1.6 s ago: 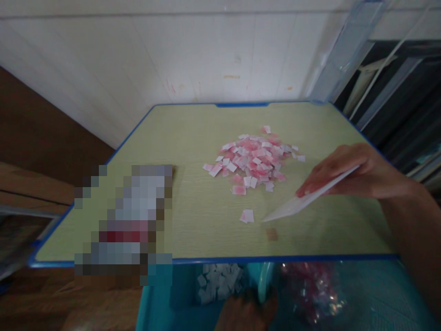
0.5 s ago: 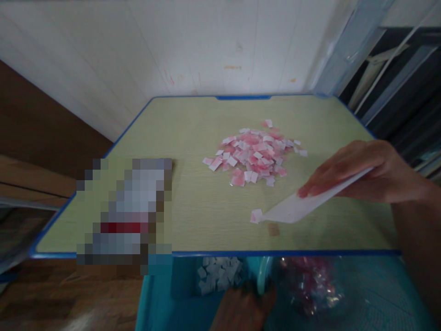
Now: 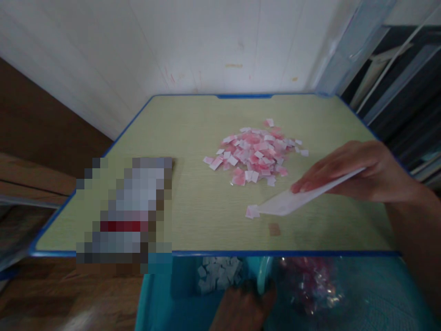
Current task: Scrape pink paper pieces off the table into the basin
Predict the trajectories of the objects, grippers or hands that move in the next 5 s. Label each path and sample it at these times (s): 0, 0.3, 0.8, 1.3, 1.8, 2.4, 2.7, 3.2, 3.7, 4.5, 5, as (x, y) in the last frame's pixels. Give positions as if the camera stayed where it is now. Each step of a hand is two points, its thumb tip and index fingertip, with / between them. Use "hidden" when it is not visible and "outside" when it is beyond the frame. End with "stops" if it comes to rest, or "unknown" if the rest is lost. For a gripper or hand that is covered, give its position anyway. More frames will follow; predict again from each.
white plastic scraper card: (307, 196) (309, 182) (317, 185) (311, 195) (307, 182) (302, 167) (302, 176) (305, 176) (301, 182) (303, 186) (300, 167)
white paper square: (253, 211) (251, 195) (255, 200) (255, 203) (251, 188) (259, 210) (260, 211) (261, 217) (262, 224) (263, 240) (252, 195)
left hand: (252, 312)/(273, 287) (250, 313)/(273, 287) (251, 315)/(273, 287) (251, 316)/(273, 288) (251, 316)/(273, 288) (251, 313)/(274, 286) (253, 315)/(274, 286) (250, 317)/(273, 286) (253, 319)/(274, 287) (252, 321)/(274, 288) (255, 309)/(273, 287)
right hand: (318, 191)/(306, 186) (316, 188)/(304, 183) (325, 186)/(314, 179) (324, 197)/(310, 189) (317, 192)/(304, 186) (309, 171)/(309, 165) (311, 180)/(308, 169) (315, 182)/(311, 170) (311, 184)/(306, 170) (318, 191)/(310, 180) (309, 172)/(309, 161)

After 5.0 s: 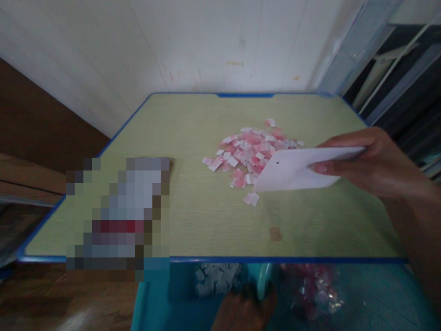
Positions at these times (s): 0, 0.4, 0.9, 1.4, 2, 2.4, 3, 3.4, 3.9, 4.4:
white plastic scraper card: (303, 169) (310, 177) (323, 189) (291, 234) (309, 221) (377, 231) (348, 192) (347, 220) (366, 240) (341, 194)
left hand: (254, 313)/(272, 290) (256, 314)/(274, 289) (250, 318)/(273, 291) (253, 307)/(272, 286) (249, 312)/(271, 287) (252, 315)/(271, 288) (248, 310)/(270, 284) (245, 316)/(269, 284) (246, 316)/(269, 287) (252, 314)/(271, 288)
right hand: (313, 174)/(313, 163) (321, 184)/(318, 175) (335, 192)/(324, 182) (323, 231)/(305, 228) (334, 201)/(313, 229) (380, 209)/(371, 232) (357, 189)/(328, 177) (353, 215)/(321, 200) (378, 235)/(334, 217) (378, 199)/(344, 188)

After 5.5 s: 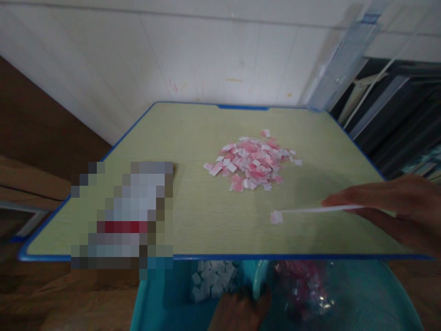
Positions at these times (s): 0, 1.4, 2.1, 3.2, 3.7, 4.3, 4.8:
white plastic scraper card: (327, 209) (314, 212) (318, 233) (305, 221) (306, 204) (327, 206) (319, 212)
white paper square: (277, 217) (266, 237) (261, 234) (247, 222) (257, 216) (269, 208) (261, 213)
left hand: (248, 314)/(267, 291) (248, 320)/(266, 292) (242, 323)/(266, 292) stops
right hand: (350, 222)/(317, 218) (321, 211)/(298, 183) (325, 229)/(297, 200) (308, 212)/(288, 186) (308, 201)/(293, 178) (333, 202)/(317, 176) (326, 212)/(310, 181)

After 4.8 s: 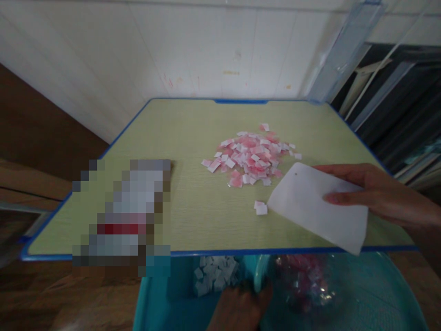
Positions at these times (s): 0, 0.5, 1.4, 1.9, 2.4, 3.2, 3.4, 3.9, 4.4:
white plastic scraper card: (319, 206) (306, 207) (297, 203) (313, 189) (326, 204) (316, 213) (295, 219) (312, 201) (328, 188)
white paper square: (261, 209) (255, 210) (243, 212) (264, 195) (266, 205) (244, 226) (237, 235) hidden hidden
right hand: (327, 205)/(310, 175) (311, 204)/(294, 174) (303, 200)/(282, 170) (334, 197)/(305, 163) (345, 204)/(317, 168) (326, 214)/(300, 177) (301, 218)/(274, 185) (327, 204)/(304, 166) (334, 182)/(318, 160)

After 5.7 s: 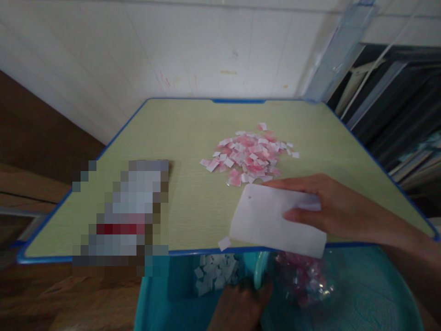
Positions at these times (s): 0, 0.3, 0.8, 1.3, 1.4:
white plastic scraper card: (278, 219) (267, 223) (290, 189) (317, 200) (328, 204)
white paper square: (225, 243) (212, 249) hidden hidden hidden
right hand: (285, 218)/(256, 189) (275, 220)/(245, 189) (303, 196)/(280, 178) (341, 200)/(320, 201) (353, 200)/(333, 202)

